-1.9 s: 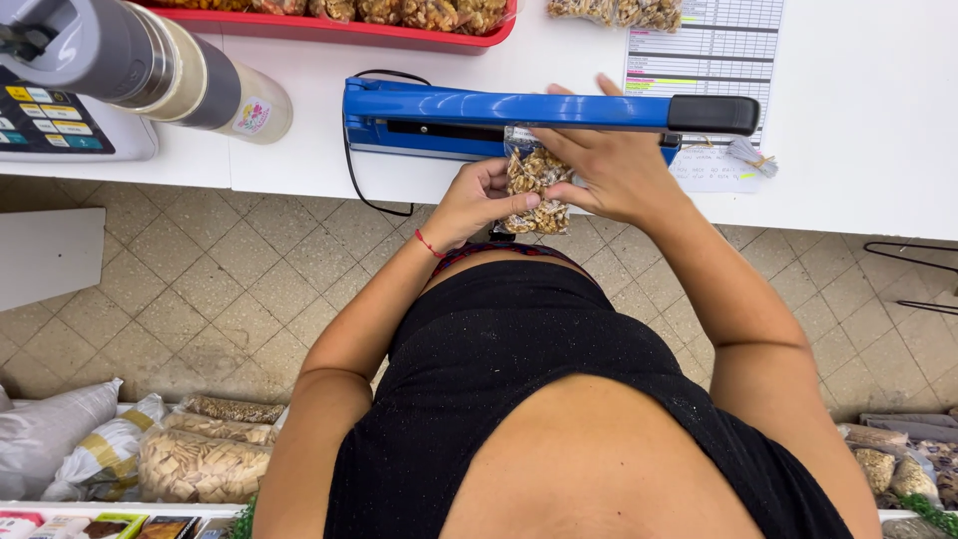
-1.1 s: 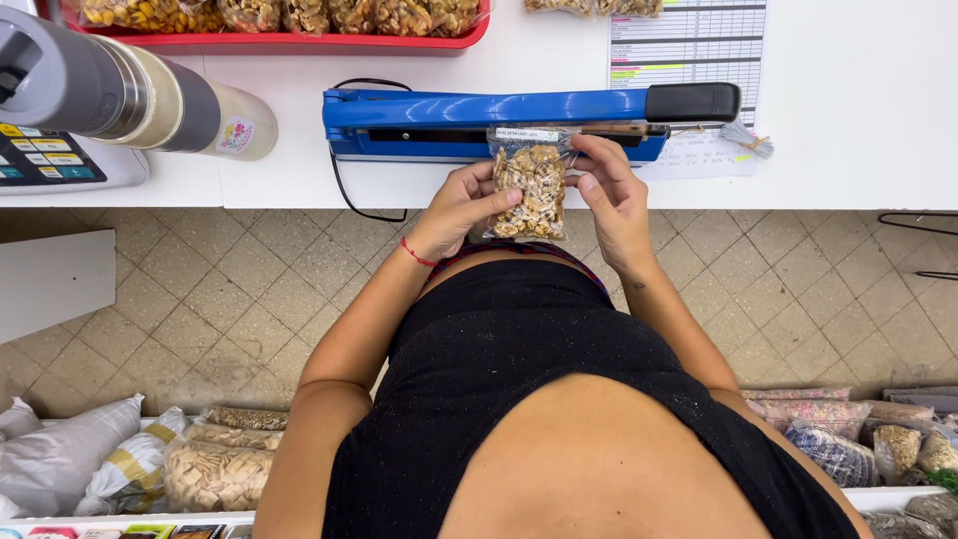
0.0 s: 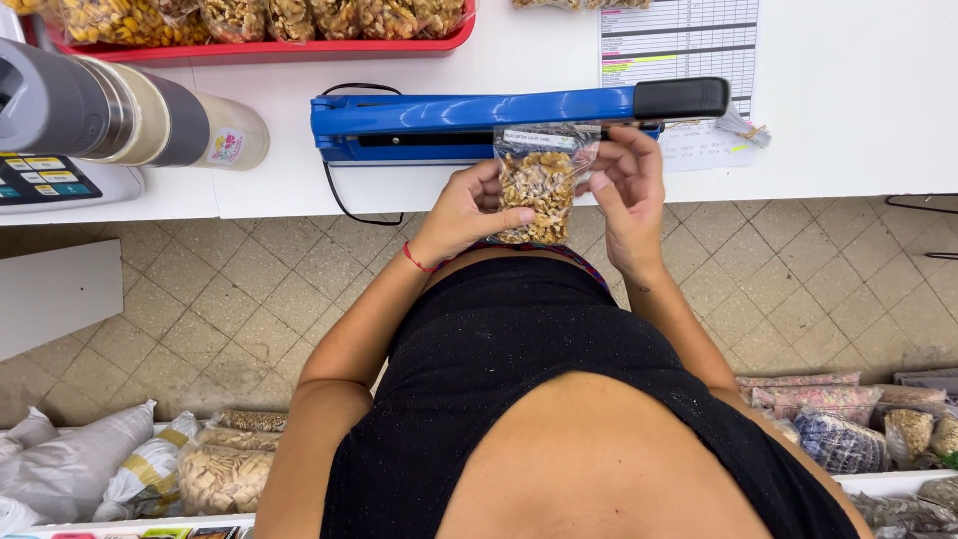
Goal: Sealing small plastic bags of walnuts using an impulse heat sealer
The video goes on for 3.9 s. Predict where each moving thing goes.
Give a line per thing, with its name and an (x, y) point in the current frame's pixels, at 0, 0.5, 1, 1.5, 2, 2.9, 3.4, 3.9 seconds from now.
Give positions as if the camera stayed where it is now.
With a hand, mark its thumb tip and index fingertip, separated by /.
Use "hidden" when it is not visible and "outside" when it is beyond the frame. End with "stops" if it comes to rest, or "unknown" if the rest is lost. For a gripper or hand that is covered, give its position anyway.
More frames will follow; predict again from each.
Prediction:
small clear bag of walnuts: (536, 187) (648, 210) outside outside outside stops
small clear bag of walnuts: hidden hidden hidden hidden hidden (689, 106) (551, 195) (527, 175)
left hand: (542, 215)/(537, 163) (588, 229)/(609, 162) (577, 221)/(595, 174) (457, 41)/outside outside (731, 53)/(697, 42) (532, 244)/(523, 147) (490, 202)/(487, 187)
right hand: (590, 179)/(614, 136) (639, 230)/(662, 185) outside outside outside (646, 203)/outside (537, 236)/(569, 147) (508, 206)/(534, 131)

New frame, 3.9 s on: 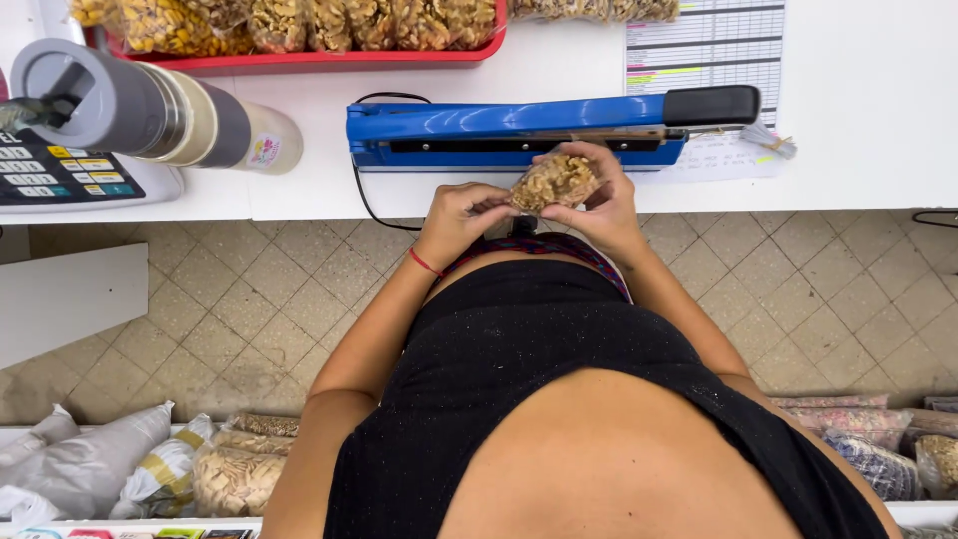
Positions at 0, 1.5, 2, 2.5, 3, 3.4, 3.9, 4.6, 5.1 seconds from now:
small clear bag of walnuts: (554, 183) (500, 205) (487, 203) (487, 202) (499, 195) (512, 203) (508, 204) (495, 202) (494, 203)
left hand: (516, 209)/(514, 194) (527, 222)/(511, 155) (513, 229)/(502, 176) (516, 226)/(499, 171) (524, 222)/(516, 169) (527, 222)/(524, 186) (507, 203)/(509, 186) (475, 196)/(480, 198) (476, 189)/(484, 194)
right hand: (535, 212)/(563, 140) (520, 210)/(525, 200) (512, 190)/(509, 189) (500, 215)/(503, 189) (547, 199)/(547, 197) (526, 219)/(537, 180) (519, 212)/(528, 189) (515, 203)/(519, 203) (512, 200)/(524, 203)

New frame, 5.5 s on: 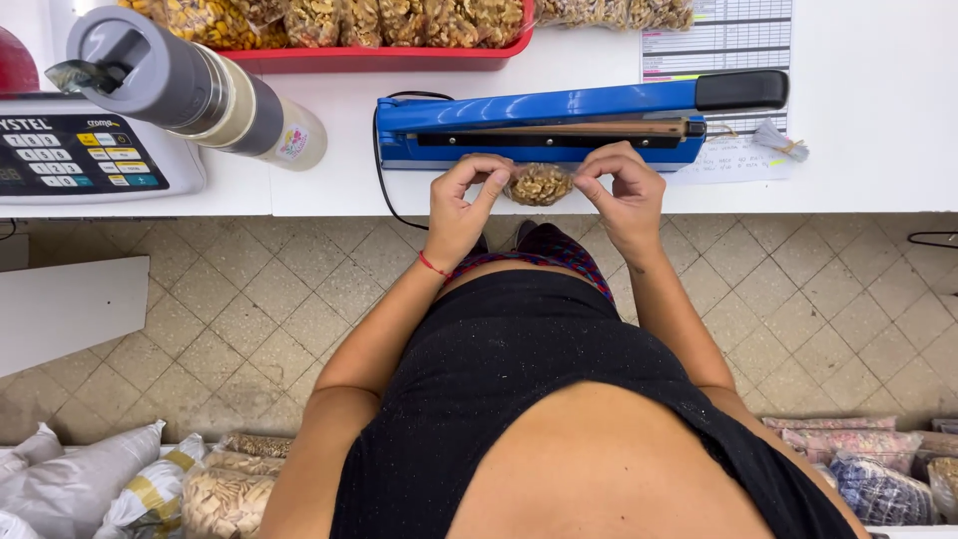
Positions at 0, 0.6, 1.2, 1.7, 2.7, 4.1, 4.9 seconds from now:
small clear bag of walnuts: (539, 184) (535, 184) (537, 227) (569, 182) (567, 176) (564, 178) (575, 178)
left hand: (505, 172)/(512, 174) (501, 169)/(505, 172) (512, 252)/(522, 204) (581, 203)/(579, 175) (566, 188)/(565, 174) (561, 230)/(548, 162) (561, 182)/(579, 149)
right hand: (570, 177)/(580, 179) (565, 178)/(570, 175) (561, 228)/(562, 228) (592, 141)/(594, 145) (591, 157)/(559, 107) (596, 209)/(533, 123) (630, 207)/(595, 112)

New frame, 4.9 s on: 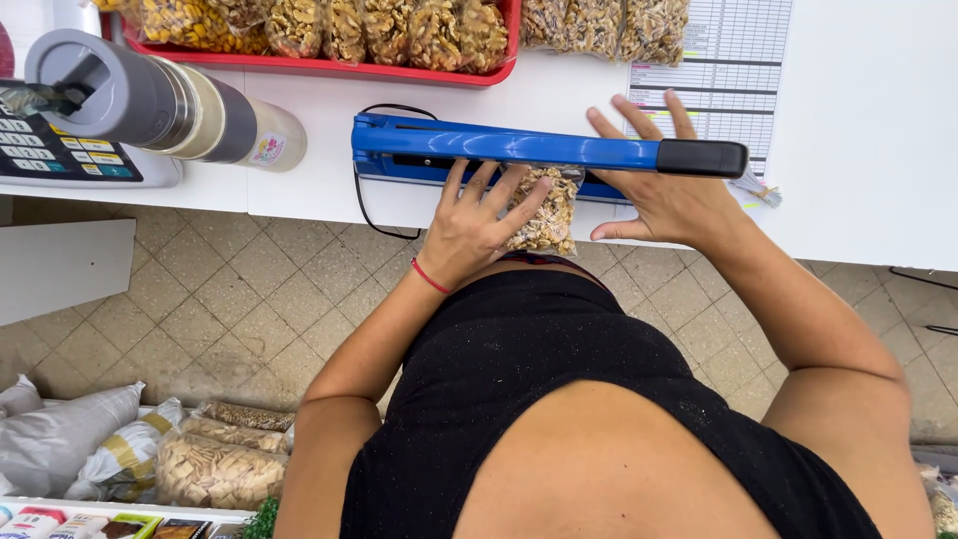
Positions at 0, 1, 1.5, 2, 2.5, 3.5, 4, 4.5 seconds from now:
left hand: (530, 212)/(549, 183) (508, 209)/(544, 184) (516, 209)/(553, 194) (539, 225)/(554, 216) (539, 223)/(553, 214) stops
right hand: (591, 248)/(569, 147) (706, 182)/(688, 142) (634, 174)/(626, 139) (631, 176)/(622, 139) (632, 174)/(623, 139) (630, 148)/(625, 101) (585, 167)/(582, 117) (586, 156)/(580, 124)

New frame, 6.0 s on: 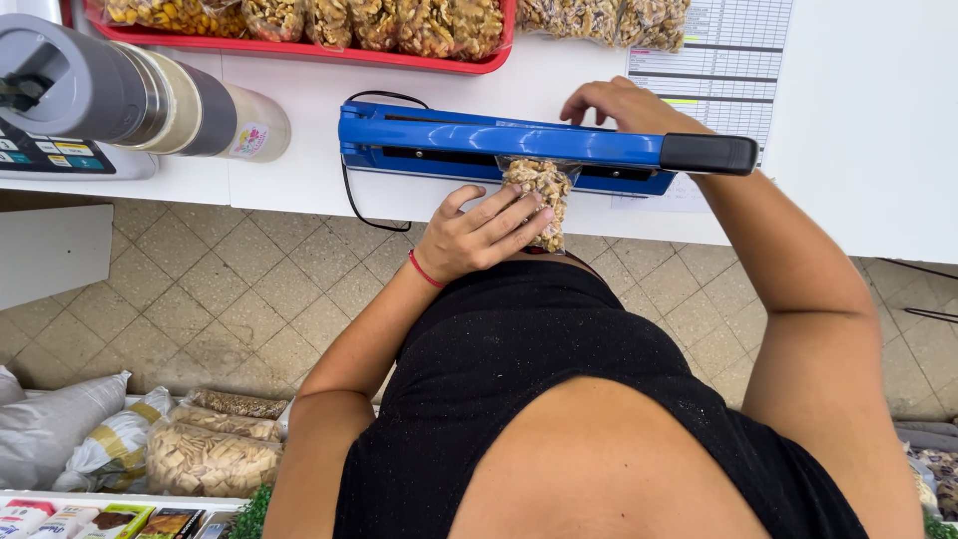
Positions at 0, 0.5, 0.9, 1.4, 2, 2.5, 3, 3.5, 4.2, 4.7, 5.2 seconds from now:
small clear bag of walnuts: (536, 201) (534, 202) (528, 204) (531, 203) (530, 205) (537, 216) (553, 218) (553, 218) (553, 218) (553, 218) (529, 222)
small white label strip: hidden hidden hidden hidden hidden hidden hidden hidden hidden (643, 250) (558, 220)
left hand: (537, 220)/(549, 209) (514, 218)/(549, 213) (517, 221)/(535, 218) (520, 232)/(527, 227) (522, 226)/(519, 198) (527, 207)/(540, 200) (726, 224)/(760, 215) (712, 168)/(718, 179) (794, 210)/(785, 211) (588, 249)/(588, 234) (516, 201)/(527, 209)
right hand: (571, 142)/(565, 123) (574, 162)/(586, 149) (569, 168)/(580, 157) (565, 174)/(566, 142) (571, 204)/(575, 205) (591, 214)/(592, 211) (771, 204)/(793, 187) (776, 194)/(783, 187) (805, 222)/(805, 191) (653, 250)/(655, 239) (566, 231)/(571, 229)

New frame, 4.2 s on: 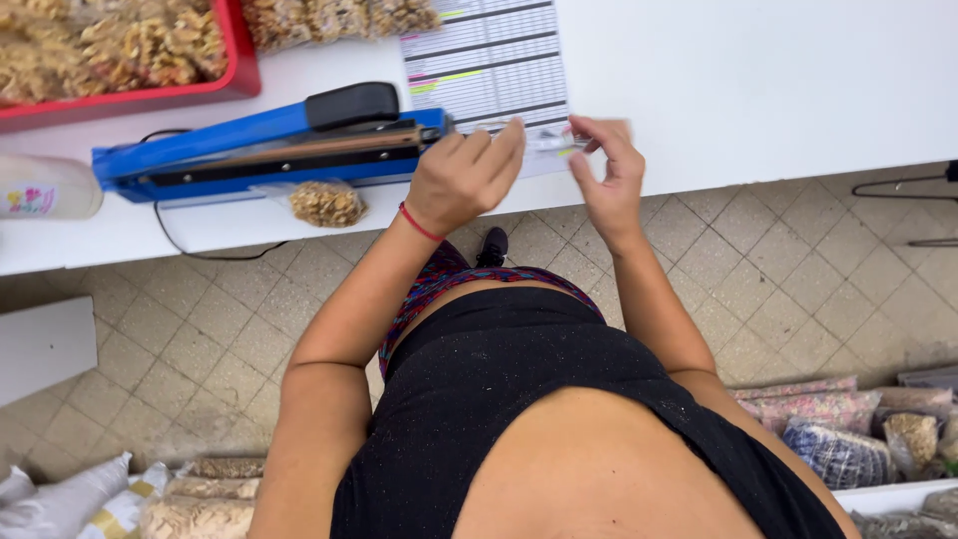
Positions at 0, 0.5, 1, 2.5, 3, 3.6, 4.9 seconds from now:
small clear bag of walnuts: (325, 204) (325, 204) (300, 209) (288, 210) (286, 212) (290, 211) (326, 203)
small white label strip: hidden (388, 209) (283, 196) (246, 197) (243, 200) (250, 197) (273, 158)
left hand: (515, 133)/(518, 137) (294, 215)/(273, 198) (239, 186)/(250, 192) (211, 202)/(224, 214) (216, 210)/(229, 212) (232, 202)/(244, 202) (299, 219)/(306, 204)
right hand: (567, 147)/(565, 116) (395, 206)/(394, 194) (294, 205)/(298, 202) (270, 189)/(272, 194) (276, 211)/(264, 194) (268, 198)/(262, 199) (291, 153)/(300, 125)

